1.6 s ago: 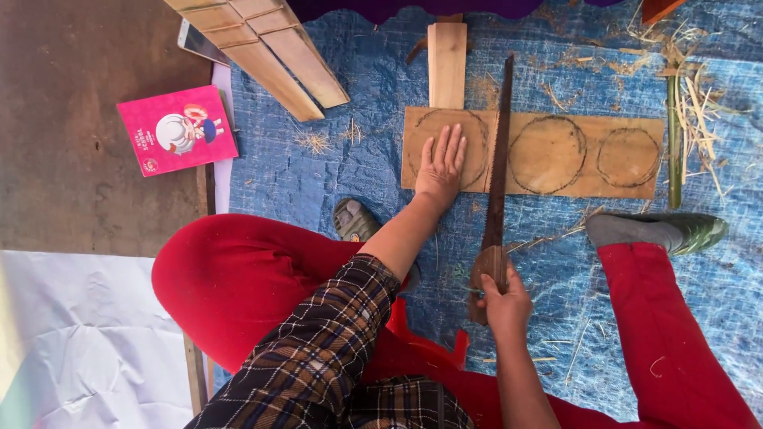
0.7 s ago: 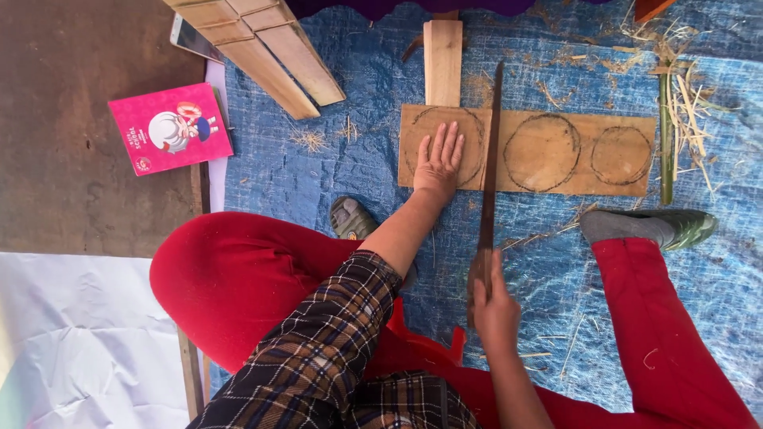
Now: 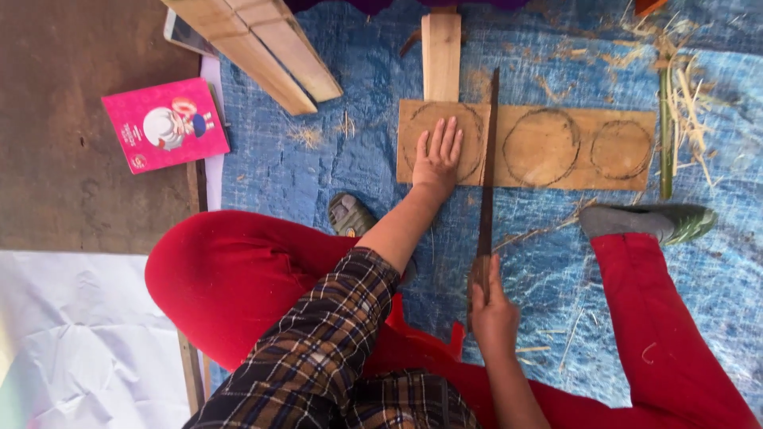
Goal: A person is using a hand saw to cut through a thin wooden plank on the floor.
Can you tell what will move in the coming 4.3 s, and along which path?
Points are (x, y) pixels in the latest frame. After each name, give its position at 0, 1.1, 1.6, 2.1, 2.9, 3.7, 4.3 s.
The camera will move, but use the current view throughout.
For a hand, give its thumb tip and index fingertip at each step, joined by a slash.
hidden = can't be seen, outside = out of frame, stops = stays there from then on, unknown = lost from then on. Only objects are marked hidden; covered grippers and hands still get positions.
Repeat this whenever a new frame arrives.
hand saw with wooden handle: (486, 209) (488, 164) (492, 133) (491, 132) (492, 125) (493, 142) (495, 119)
right hand: (476, 282)/(497, 247) (474, 243)/(494, 209) (477, 221)/(497, 189) (481, 206)/(501, 176) (480, 206)/(500, 176) (480, 223)/(501, 191) (487, 192)/(507, 159)

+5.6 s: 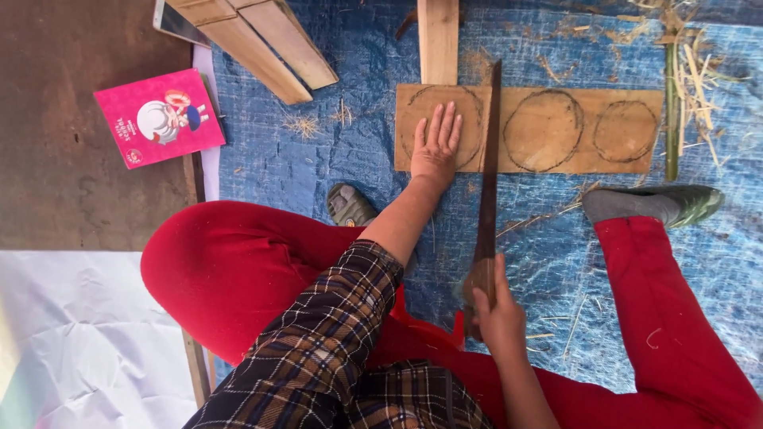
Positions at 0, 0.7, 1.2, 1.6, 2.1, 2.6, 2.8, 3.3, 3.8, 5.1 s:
hand saw with wooden handle: (488, 205) (502, 201) (503, 191) (516, 214) (514, 241) (503, 207) (501, 211) (495, 198) (489, 199) (496, 220)
right hand: (478, 291)/(503, 253) (501, 303)/(519, 267) (502, 292)/(516, 255) (517, 344)/(537, 307) (519, 364)/(538, 325) (507, 308)/(522, 272) (501, 314)/(518, 275) (494, 304)/(521, 266) (485, 290)/(508, 257) (493, 306)/(515, 269)

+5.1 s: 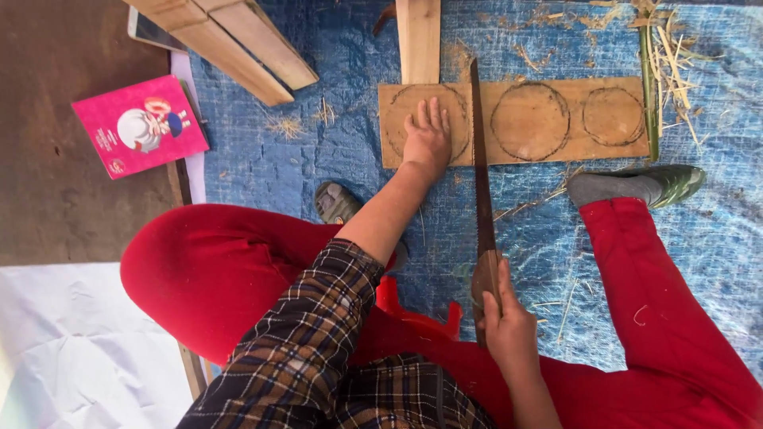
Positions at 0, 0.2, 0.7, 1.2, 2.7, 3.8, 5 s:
hand saw with wooden handle: (483, 205) (480, 171) (479, 215) (466, 167) (472, 193) (472, 202) (478, 161)
thin wooden plank with three drawn circles: (514, 122) (512, 121) (511, 123) (487, 117) (506, 139) (505, 135) (513, 144)
left hand: (439, 142)/(443, 109) (433, 137)/(441, 109) (430, 141)/(438, 113) (419, 132)/(423, 108) (433, 150)/(436, 126) (432, 151)/(436, 123) (440, 157)/(444, 133)
right hand: (485, 291)/(505, 253) (479, 243)/(495, 210) (479, 304)/(495, 268) (469, 264)/(483, 227) (472, 272)/(488, 234) (471, 286)/(490, 251) (475, 236)/(493, 202)

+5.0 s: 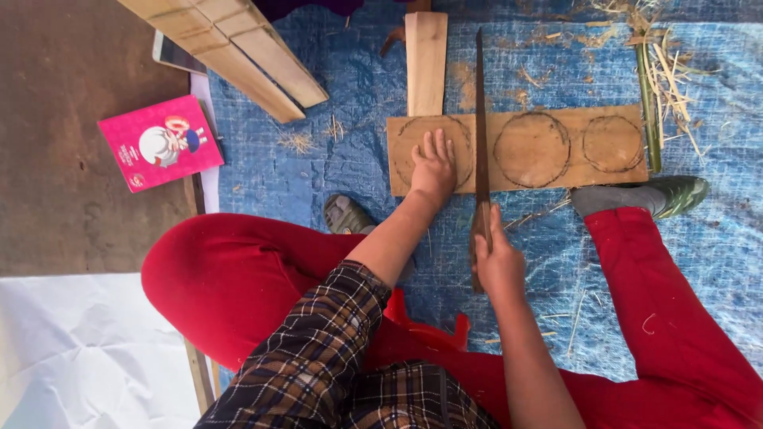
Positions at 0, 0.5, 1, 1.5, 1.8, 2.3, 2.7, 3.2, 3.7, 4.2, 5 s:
hand saw with wooden handle: (482, 164) (480, 155) (476, 138) (521, 177) (530, 193) (532, 196) (526, 181) (531, 188) (530, 188) (530, 187) (508, 181)
thin wooden plank with three drawn circles: (517, 150) (516, 146) (510, 147) (509, 151) (492, 147) (493, 149) (487, 149) (486, 151) (484, 151) (485, 149) (490, 152)
left hand: (446, 163)/(449, 141) (445, 163)/(449, 139) (442, 162)/(445, 139) (435, 165)/(440, 139) (423, 173)/(425, 134) (376, 137)/(362, 135) (366, 144)/(369, 138) (366, 148)/(370, 139) (365, 149)/(370, 139) (365, 149)/(370, 139) (366, 142)/(367, 141)
right hand: (479, 238)/(496, 205) (478, 236)/(495, 203) (474, 221)/(490, 186) (508, 266)/(532, 237) (517, 279)/(543, 254) (517, 269)/(534, 258) (516, 266)/(533, 260) (518, 262)/(527, 267) (516, 263)/(524, 267) (517, 262)/(524, 267) (494, 260)/(516, 258)

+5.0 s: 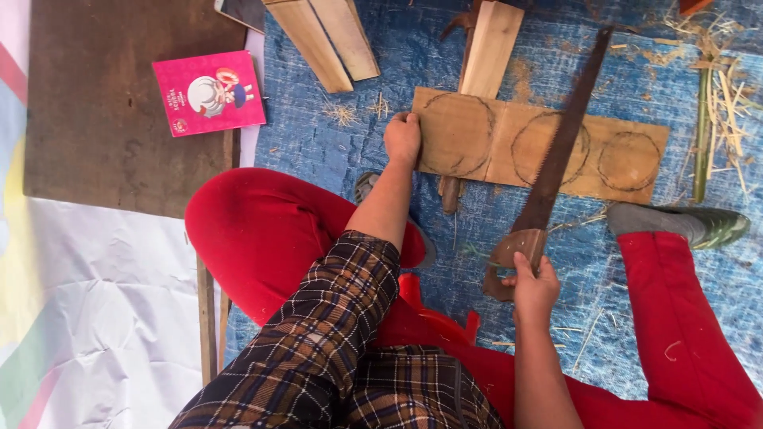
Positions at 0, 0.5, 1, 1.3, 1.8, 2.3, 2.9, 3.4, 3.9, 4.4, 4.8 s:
hand saw with wooden handle: (551, 176) (521, 169) (508, 177) (506, 176) (501, 150) (503, 169) (503, 167) (510, 131) (512, 117) (514, 126) (505, 176)
thin wooden plank with three drawn circles: (536, 145) (547, 145) (543, 145) (545, 144) (544, 137) (544, 136) (546, 138) (546, 138) stops
left hand: (411, 116)/(412, 117) (422, 111)/(426, 117) (421, 101)/(422, 118) (424, 90)/(424, 106) (429, 87)/(425, 104) (436, 88)/(426, 112) (438, 89)/(425, 106) (439, 88)/(426, 108) (437, 88)/(424, 106) (440, 84)/(429, 106) (444, 84)/(432, 106)
right hand: (521, 254)/(543, 256) (502, 251)/(521, 245) (493, 253)/(514, 247) (491, 254)/(513, 246) (481, 231)/(502, 208) (486, 255)/(509, 230) (483, 248)/(507, 222) (495, 217)/(517, 190) (496, 199)/(518, 171) (493, 214)/(519, 183) (483, 263)/(510, 230)

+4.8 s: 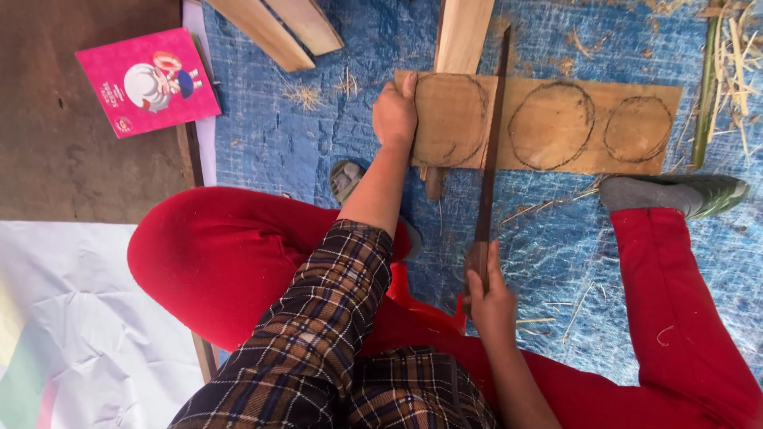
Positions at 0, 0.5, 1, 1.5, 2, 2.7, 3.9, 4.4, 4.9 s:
hand saw with wooden handle: (489, 176) (488, 143) (494, 102) (483, 160) (492, 152) (493, 114) (492, 110) (493, 106) (493, 136)
thin wooden plank with three drawn circles: (534, 123) (529, 127) (530, 122) (531, 108) (532, 118) (534, 115) (531, 116) (531, 110) (534, 116)
right hand: (471, 273)/(498, 236) (470, 244)/(494, 211) (475, 200)/(502, 163) (463, 260)/(491, 222) (480, 255)/(504, 224) (477, 214)/(502, 181) (474, 203)/(498, 169) (475, 205)/(499, 171) (478, 234)/(498, 205)

